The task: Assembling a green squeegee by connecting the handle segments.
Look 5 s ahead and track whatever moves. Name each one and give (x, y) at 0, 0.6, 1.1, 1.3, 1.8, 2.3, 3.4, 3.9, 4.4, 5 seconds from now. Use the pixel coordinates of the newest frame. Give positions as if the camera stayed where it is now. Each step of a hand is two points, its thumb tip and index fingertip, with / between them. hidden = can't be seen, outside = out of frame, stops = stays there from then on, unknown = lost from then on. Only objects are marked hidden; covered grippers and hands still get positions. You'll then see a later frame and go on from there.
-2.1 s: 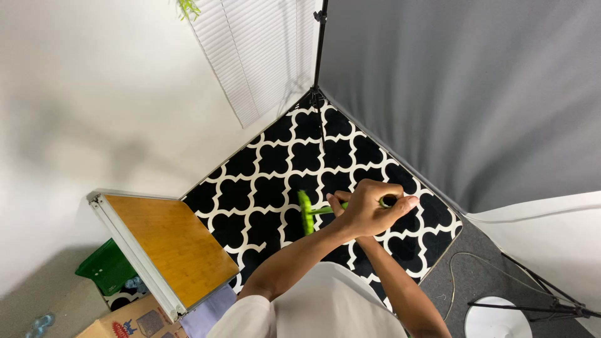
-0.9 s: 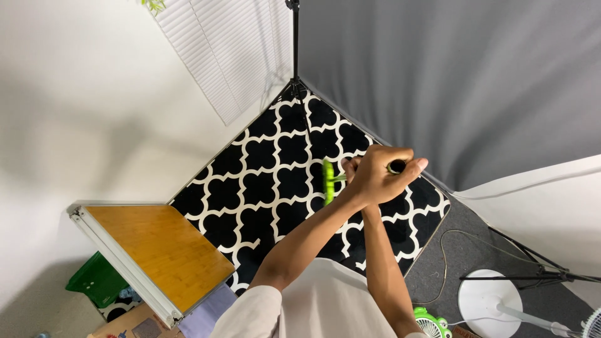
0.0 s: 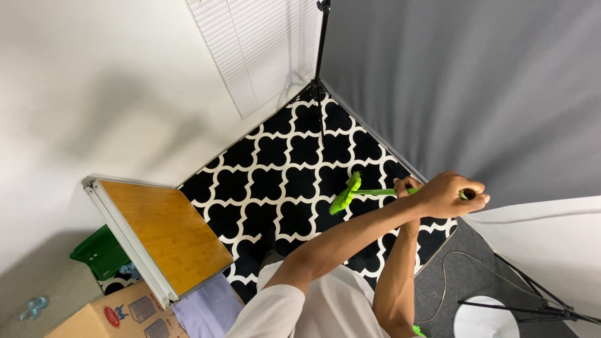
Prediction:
green long-handled broom: (383, 192) (309, 176) (381, 218) (400, 189) (318, 190) (353, 210) (314, 193) (353, 217) (392, 210) (301, 171)
left hand: (486, 200)/(468, 206) (419, 172)/(403, 178) (465, 181)/(463, 179) (422, 159)/(408, 175) (428, 178)/(408, 185) (450, 213)/(437, 215) (422, 202)/(408, 205) (446, 235)/(430, 237) (387, 188)/(369, 200) (403, 199)/(392, 199)
right hand: (393, 178)/(394, 187) (327, 161)/(332, 173) (390, 182)/(393, 178) (385, 184)/(387, 180) (326, 175)/(338, 189) (359, 199)/(365, 201) (320, 182)/(331, 195) (357, 215)/(366, 215) (375, 206)/(375, 199) (313, 175)/(318, 179)

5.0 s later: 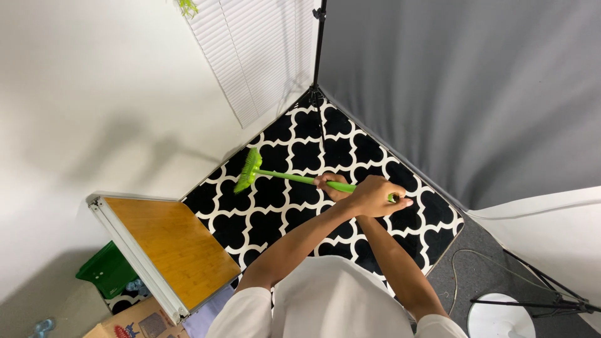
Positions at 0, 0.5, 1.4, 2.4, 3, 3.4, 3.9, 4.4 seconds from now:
green long-handled broom: (305, 179) (349, 217) (308, 176) (346, 198) (327, 199) (400, 224) (334, 214) (367, 225)
left hand: (410, 202)/(399, 202) (437, 259)/(421, 257) (389, 212)/(371, 213) (414, 227)/(391, 231) (413, 232)/(399, 230) (361, 168)/(350, 185) (353, 168)/(348, 173) (396, 195)/(379, 203)
right hand: (317, 182)/(322, 186) (346, 223)/(355, 228) (316, 180)/(313, 179) (338, 204)/(349, 207) (331, 210)/(334, 203) (363, 205)/(366, 207) (331, 186)/(337, 184) (351, 200)/(354, 205)

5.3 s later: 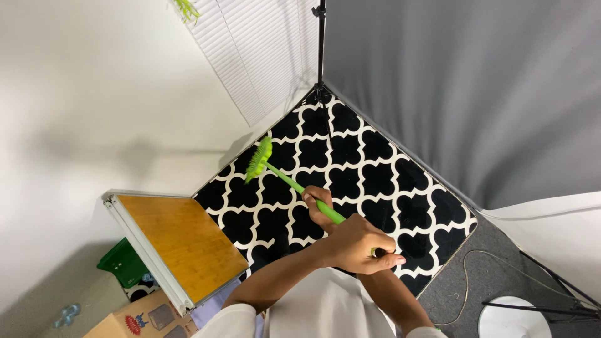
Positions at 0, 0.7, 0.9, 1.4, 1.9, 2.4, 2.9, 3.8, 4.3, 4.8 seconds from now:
green long-handled broom: (298, 187) (383, 201) (357, 202) (355, 205) (333, 189) (309, 191) (360, 230) (377, 192) (353, 191) (338, 201)
left hand: (400, 263)/(378, 261) (362, 188)/(353, 202) (332, 178)/(323, 197) (373, 212)/(355, 219) (351, 183)/(347, 181) (369, 200)/(345, 208) (376, 198)/(370, 204) (377, 180)/(366, 194) (342, 173)/(334, 187) (369, 206)/(348, 210)
right hand: (307, 196)/(307, 200) (356, 197)/(354, 193) (328, 196)/(328, 193) (349, 209)/(356, 208) (331, 191)/(338, 186) (327, 186)/(326, 199) (343, 203)/(344, 198) (371, 197)/(372, 193) (334, 186)/(338, 187) (343, 201)/(343, 197)

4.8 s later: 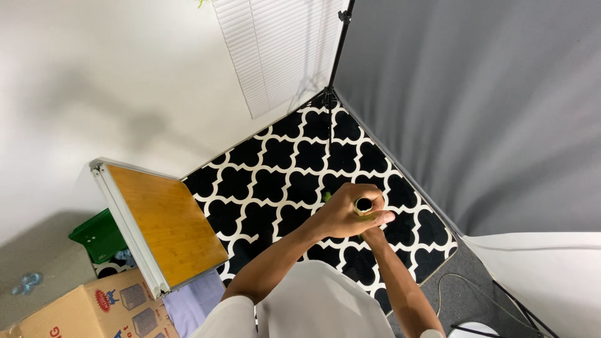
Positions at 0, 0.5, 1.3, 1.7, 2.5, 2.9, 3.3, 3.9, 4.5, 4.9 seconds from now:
green long-handled broom: (349, 205) (362, 201) (385, 213) (330, 217) (387, 202) (324, 208) (346, 214) (336, 224) (302, 210) (378, 220)
left hand: (391, 213)/(368, 213) (357, 202)/(351, 207) (380, 210)/(373, 209) (360, 214)/(338, 219) (395, 215)/(389, 217) (356, 210)/(333, 216) (370, 210)/(361, 213) (351, 235)/(348, 231) (328, 215)/(322, 218) (395, 228)/(389, 228)
right hand: (349, 207)/(349, 203) (334, 201)/(336, 199) (354, 209)/(361, 212) (318, 216)/(321, 217) (340, 211)/(339, 216) (314, 210)/(318, 212) (355, 222)/(354, 208) (346, 233)/(351, 230) (342, 208)/(343, 221) (376, 210)/(381, 220)

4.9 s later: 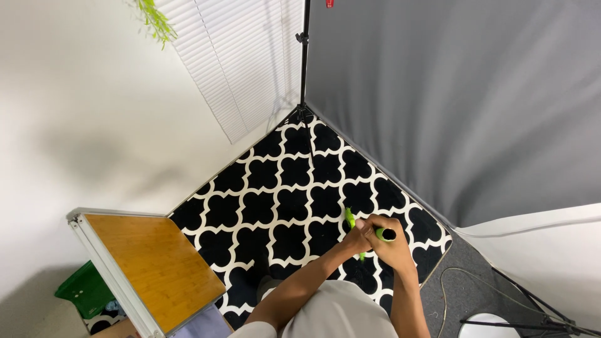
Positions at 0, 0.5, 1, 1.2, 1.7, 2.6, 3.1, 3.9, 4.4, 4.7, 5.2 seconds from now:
green long-handled broom: (364, 232) (288, 210) (303, 206) (335, 210) (294, 217) (373, 212) (305, 211) (350, 223) (291, 218) (282, 219) (354, 232)
left hand: (384, 236)/(378, 237) (323, 218)/(319, 220) (334, 210)/(327, 211) (372, 208)/(364, 212) (336, 213)/(327, 219) (395, 223)/(386, 224) (339, 211)/(331, 214) (384, 224)/(374, 230) (331, 214)/(322, 221) (316, 211)/(311, 217) (392, 234)/(381, 236)
right hand: (357, 225)/(364, 234) (406, 228)/(365, 227) (402, 189)/(379, 206) (453, 172)/(426, 196) (399, 166)/(390, 194) (404, 209)/(398, 236) (411, 177)/(404, 202) (406, 200)/(402, 227) (374, 180)/(373, 207) (344, 177)/(347, 201) (406, 210)/(407, 239)

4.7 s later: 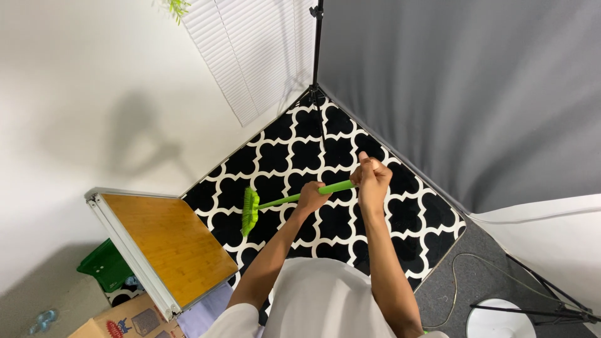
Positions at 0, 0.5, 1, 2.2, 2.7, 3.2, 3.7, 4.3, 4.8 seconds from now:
green long-handled broom: (297, 197) (372, 211) (324, 200) (335, 208) (301, 192) (370, 204) (301, 184) (358, 199) (319, 197)
left hand: (331, 191)/(326, 197) (411, 214)/(399, 216) (363, 204)/(356, 208) (377, 209)/(363, 212) (327, 197)/(323, 201) (407, 203)/(391, 209) (333, 184)/(327, 188) (395, 201)/(385, 207) (358, 202)/(346, 205)
right hand: (363, 153)/(366, 178) (433, 185)/(433, 216) (415, 179)/(414, 207) (445, 193)/(436, 218) (371, 188)/(374, 208) (472, 181)/(464, 209) (380, 157)/(383, 182) (451, 172)/(447, 198) (411, 179)/(409, 208)

